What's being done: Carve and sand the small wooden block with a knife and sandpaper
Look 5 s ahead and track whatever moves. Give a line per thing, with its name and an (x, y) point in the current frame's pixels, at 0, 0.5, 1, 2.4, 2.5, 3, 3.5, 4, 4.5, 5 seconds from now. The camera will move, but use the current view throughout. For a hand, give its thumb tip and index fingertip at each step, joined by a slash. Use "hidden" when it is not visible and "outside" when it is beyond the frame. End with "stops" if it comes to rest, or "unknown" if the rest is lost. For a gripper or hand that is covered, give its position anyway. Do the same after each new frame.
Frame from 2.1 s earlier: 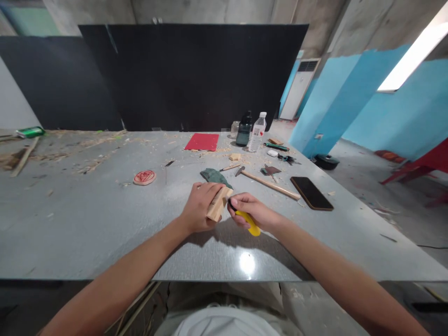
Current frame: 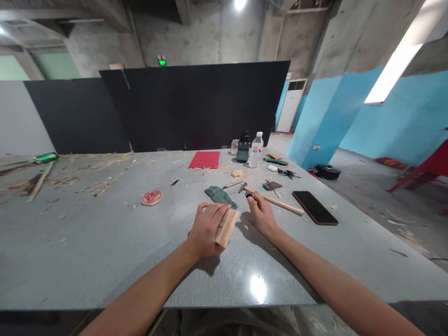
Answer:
small wooden block: (227, 227) (226, 223) (224, 221) (220, 213) (220, 213) (221, 219) (231, 232) (217, 214) (218, 211) (220, 210)
yellow utility knife: (252, 200) (252, 198) (260, 203) (250, 210) (248, 212) (241, 228) (265, 189) (238, 224) (237, 207) (244, 201)
left hand: (225, 237)/(232, 208) (224, 236)/(230, 206) (223, 231)/(227, 203) (220, 222)/(222, 200) (220, 222)/(222, 200) (222, 228)/(223, 203) (227, 240)/(234, 213) (218, 223)/(221, 201) (218, 217)/(224, 203) (221, 220)/(224, 199)
right hand: (248, 196)/(251, 205) (244, 199)/(247, 200) (252, 191)/(251, 194) (247, 196)/(238, 202) (245, 200)/(241, 213) (233, 228)/(237, 229) (256, 184)/(257, 194) (229, 223)/(234, 230) (229, 209)/(233, 213) (241, 200)/(243, 207)

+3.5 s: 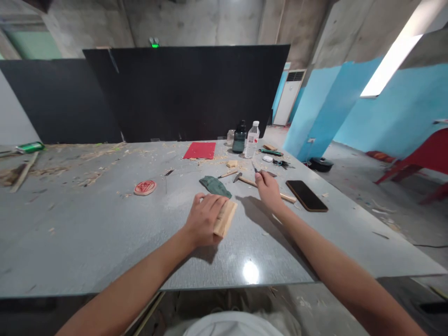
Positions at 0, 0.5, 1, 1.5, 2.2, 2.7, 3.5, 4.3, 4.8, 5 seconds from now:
small wooden block: (225, 218) (212, 201) (213, 198) (215, 197) (216, 199) (209, 197) (214, 206) (224, 214) (215, 203) (215, 202)
yellow utility knife: (260, 177) (232, 211) (232, 195) (239, 189) (232, 193) (236, 200) (237, 206) (253, 183) (237, 197) (238, 197)
left hand: (221, 227)/(229, 200) (212, 211)/(216, 188) (212, 204)/(219, 192) (216, 208)/(219, 187) (220, 214)/(220, 191) (209, 207)/(211, 186) (214, 216)/(221, 193) (223, 225)/(229, 197) (215, 213)/(219, 189) (215, 213)/(219, 190)
right hand: (252, 172)/(252, 182) (223, 210)/(228, 217) (224, 196)/(227, 201) (236, 188)/(238, 195) (233, 188)/(236, 193) (228, 201)/(231, 205) (229, 210)/(230, 209) (248, 182)/(250, 190) (231, 198)/(231, 199) (233, 197)/(231, 198)

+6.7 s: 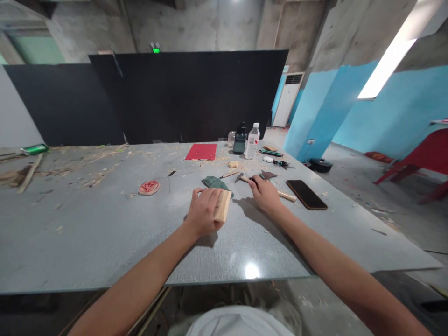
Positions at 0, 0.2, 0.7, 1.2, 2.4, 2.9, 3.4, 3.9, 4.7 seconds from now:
small wooden block: (223, 205) (218, 199) (214, 202) (212, 199) (219, 202) (218, 199) (214, 200) (219, 207) (217, 201)
yellow utility knife: (254, 183) (242, 190) (239, 205) (238, 202) (233, 211) (233, 207) (243, 190) (235, 209) (236, 203)
left hand: (221, 215)/(224, 192) (218, 209)/(220, 187) (216, 196)/(224, 194) (211, 191)/(222, 191) (225, 211)/(221, 190) (221, 212)/(219, 189) (215, 209)/(217, 188) stops
right hand: (248, 180)/(247, 185) (238, 190)/(239, 194) (228, 207)/(230, 207) (229, 204)/(231, 205) (225, 214)/(226, 217) (224, 211)/(228, 209) (237, 190)/(238, 197) (224, 212)/(228, 213) (226, 205)/(225, 206)

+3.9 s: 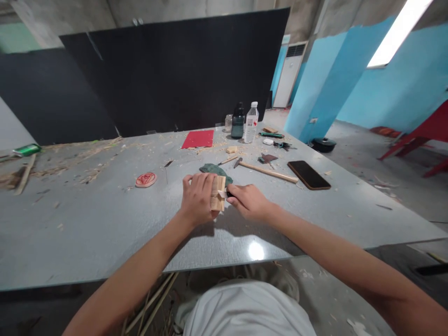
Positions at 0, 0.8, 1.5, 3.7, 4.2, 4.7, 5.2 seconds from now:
small wooden block: (218, 194) (216, 188) (217, 191) (205, 185) (205, 184) (203, 183) (199, 182)
yellow utility knife: (232, 194) (232, 189) (234, 184) (252, 181) stops
left hand: (217, 197)/(216, 175) (216, 198)/(217, 176) (218, 201)/(220, 179) (207, 181)/(212, 177) (207, 182)/(212, 176) (204, 180)/(208, 173) (201, 178)/(203, 171)
right hand: (222, 199)/(227, 200) (224, 191)/(224, 193) (224, 187)/(227, 188) unknown

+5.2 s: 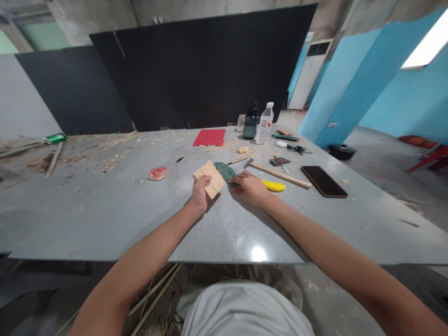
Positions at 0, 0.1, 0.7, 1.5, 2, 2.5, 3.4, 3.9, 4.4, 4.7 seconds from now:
small wooden block: (210, 179) (210, 179) (213, 179) (209, 187) hidden hidden (217, 185) (220, 187) (231, 195) (239, 195)
green-backed brown sandpaper strip: (225, 172) (225, 172) (243, 154) (217, 178) (218, 177) (214, 179) (215, 172) (233, 168) (236, 163) (253, 154)
right hand: (235, 189)/(230, 186) (236, 186)/(232, 186) (261, 157)/(258, 159) (227, 206)/(220, 201) (229, 202)/(213, 183) (228, 200)/(214, 181) (235, 195)/(223, 181) (254, 168)/(245, 165) (256, 168)/(246, 166) (266, 162)/(261, 163)

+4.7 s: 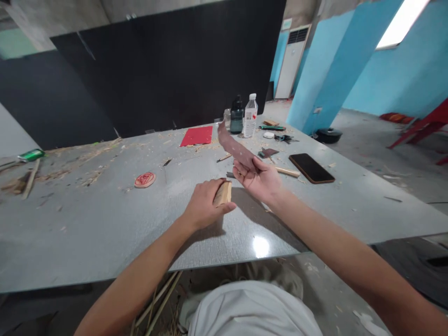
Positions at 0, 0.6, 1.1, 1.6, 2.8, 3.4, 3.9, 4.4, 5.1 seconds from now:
small wooden block: (223, 194) (214, 205) stops
green-backed brown sandpaper strip: (237, 149) (218, 169) (201, 168) (196, 167) (210, 175) (213, 178) (227, 179) (209, 168) (209, 168)
left hand: (235, 201)/(229, 182) (213, 176)/(213, 179) (201, 172)/(197, 179) (198, 172)/(194, 175) (218, 184)/(218, 182) (213, 183)/(214, 181) (232, 197)/(225, 186) (214, 185)/(211, 182) (217, 183)/(214, 178)
right hand: (250, 156)/(245, 157) (230, 170)/(222, 169) (232, 170)/(233, 162) (226, 173)/(227, 167) (217, 190)/(215, 173) (220, 184)/(222, 162) (225, 178)/(231, 165) (278, 151)/(282, 142) (211, 181)/(213, 182)

